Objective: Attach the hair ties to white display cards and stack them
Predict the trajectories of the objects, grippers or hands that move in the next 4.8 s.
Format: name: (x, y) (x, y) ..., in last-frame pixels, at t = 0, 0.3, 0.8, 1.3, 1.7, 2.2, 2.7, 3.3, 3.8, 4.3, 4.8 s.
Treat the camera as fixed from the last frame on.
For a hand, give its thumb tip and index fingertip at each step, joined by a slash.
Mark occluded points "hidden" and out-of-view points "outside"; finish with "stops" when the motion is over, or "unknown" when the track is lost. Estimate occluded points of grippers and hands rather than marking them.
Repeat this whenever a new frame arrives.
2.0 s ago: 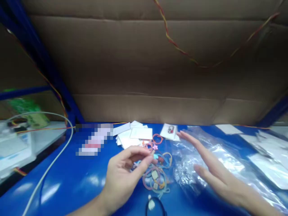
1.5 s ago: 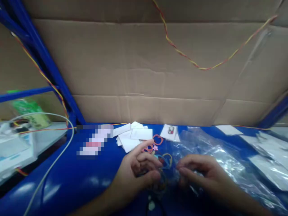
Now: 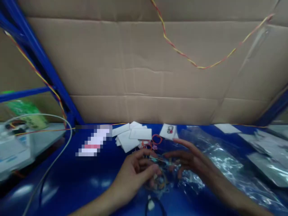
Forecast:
clear plastic sleeve: (166, 169) (168, 177) (170, 179) (169, 181) (168, 184) (178, 182) (179, 182) (179, 182) (180, 183) (182, 181) (177, 182)
white display card: (121, 130) (121, 130) (121, 130) (121, 130) (121, 130) (121, 129) (122, 129) (125, 130) (126, 130) (137, 136) (160, 164)
left hand: (162, 165)/(158, 159) (164, 167)/(158, 165) (162, 165)/(163, 179) (163, 166)/(162, 178) (163, 171)/(164, 174) (129, 137)/(129, 127) (130, 138)/(130, 136) (126, 134)/(127, 130) (120, 131)/(125, 124) (130, 138)/(137, 139) (147, 162)/(162, 162)
right hand: (189, 158)/(173, 141) (179, 169)/(173, 158) (179, 179)/(179, 170) (176, 183)/(166, 169) (173, 177)/(171, 179) (176, 168)/(178, 171) (177, 167)/(179, 171) (176, 168)/(179, 172) (178, 167)/(180, 170) (178, 167)/(180, 168) (177, 171)/(176, 171)

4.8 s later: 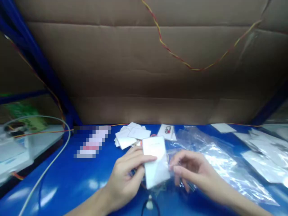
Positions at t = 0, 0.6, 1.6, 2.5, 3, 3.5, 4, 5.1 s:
clear plastic sleeve: (173, 179) (165, 183) (162, 184) (164, 190) (160, 188) (161, 192) (161, 204) (161, 210)
white display card: (156, 161) (161, 170) (161, 174) (163, 181) (165, 169) (164, 178) (164, 189) (164, 195)
left hand: (144, 161)/(158, 160) (164, 187)/(167, 169) (157, 174)/(162, 164) (160, 176)/(159, 180) (154, 163)/(152, 167) (157, 170)/(156, 173) (158, 179)/(158, 182) (158, 181)/(159, 183)
right hand: (172, 169)/(172, 169) (169, 170)/(166, 170) (168, 173)/(164, 174) (171, 160)/(169, 165) (177, 149)/(176, 150) (173, 156)/(169, 158) (169, 163)/(166, 167) (167, 171)/(164, 177)

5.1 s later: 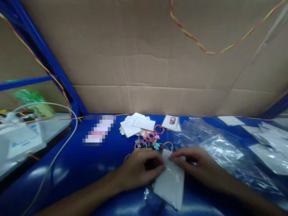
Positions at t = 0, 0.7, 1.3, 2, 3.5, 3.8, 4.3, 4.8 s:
clear plastic sleeve: (166, 192) (168, 189) (169, 189) (172, 193) (162, 160) stops
white display card: (171, 179) (172, 177) (172, 175) (173, 177) (160, 146) (160, 146) (160, 147) (161, 149)
yellow hair tie with cream charm: hidden hidden hidden hidden (161, 170) (164, 168) (175, 155) (176, 146)
left hand: (163, 167)/(164, 169) (164, 165)/(165, 167) (168, 168)/(165, 169) (167, 170)/(167, 173) (153, 140)/(151, 142) stops
right hand: (173, 159)/(168, 164) (173, 157)/(170, 162) (174, 156)/(174, 163) (175, 168)/(170, 170) (169, 177)/(157, 170) (170, 172)/(161, 169) (174, 154)/(175, 156) (179, 140)/(180, 143)

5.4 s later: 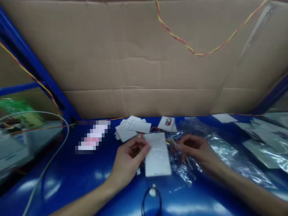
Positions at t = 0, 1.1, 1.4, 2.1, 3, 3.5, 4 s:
clear plastic sleeve: (159, 167) (161, 172) (162, 173) (163, 175) (165, 178) stops
white display card: (158, 155) (160, 160) (161, 160) (162, 163) (163, 166) stops
left hand: (151, 146)/(148, 149) (155, 150)/(152, 152) (155, 151)/(152, 153) (156, 153)/(154, 156) (157, 156)/(155, 158) stops
right hand: (175, 146)/(179, 148) (174, 144)/(181, 148) (174, 144)/(171, 142) (174, 144)/(173, 144) (171, 152)/(167, 145) (173, 154)/(169, 149) (173, 154)/(170, 157)

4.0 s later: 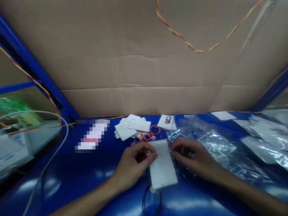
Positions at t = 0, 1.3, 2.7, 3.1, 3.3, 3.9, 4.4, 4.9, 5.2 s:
clear plastic sleeve: (164, 175) (163, 177) (164, 179) (165, 179) (164, 180) (167, 186) stops
white display card: (162, 164) (160, 167) (160, 170) (160, 170) stops
left hand: (157, 154)/(155, 156) (158, 155)/(155, 157) (159, 157)/(156, 159) (158, 157)/(156, 159) (159, 158)/(157, 160) (159, 159)/(157, 161) stops
right hand: (173, 152)/(170, 154) (171, 156)/(170, 158) (171, 157)/(170, 159) (171, 158)/(170, 160) (171, 158)/(170, 161) (171, 163)/(169, 165) stops

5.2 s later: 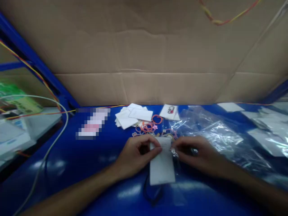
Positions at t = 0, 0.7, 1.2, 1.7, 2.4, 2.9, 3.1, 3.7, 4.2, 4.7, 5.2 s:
clear plastic sleeve: (168, 174) (166, 179) (166, 172) (166, 168) (168, 160) (165, 154) (166, 157) (168, 163) (170, 165) (168, 161) (169, 160)
white display card: (162, 161) (163, 167) (162, 162) (163, 155) (170, 147) (183, 132) (176, 139) (172, 132) (175, 127) (176, 121) (175, 130)
left hand: (162, 149)/(159, 151) (162, 155)/(161, 157) (162, 149)/(160, 151) (160, 145)/(159, 148) (158, 142)/(156, 145) (157, 136)/(154, 137) (157, 137)/(156, 136) (160, 147)/(161, 146) (163, 150)/(161, 151) (162, 145)/(159, 147) (161, 146)/(160, 149)
right hand: (173, 153)/(171, 155) (172, 159)/(171, 163) (176, 150)/(171, 153) (175, 147)/(170, 140) (177, 138)/(172, 137) (191, 122)/(187, 117) (186, 129)/(181, 121) (185, 129)/(182, 119) (191, 125)/(185, 120) (189, 124)/(186, 127) (188, 126)/(185, 123)

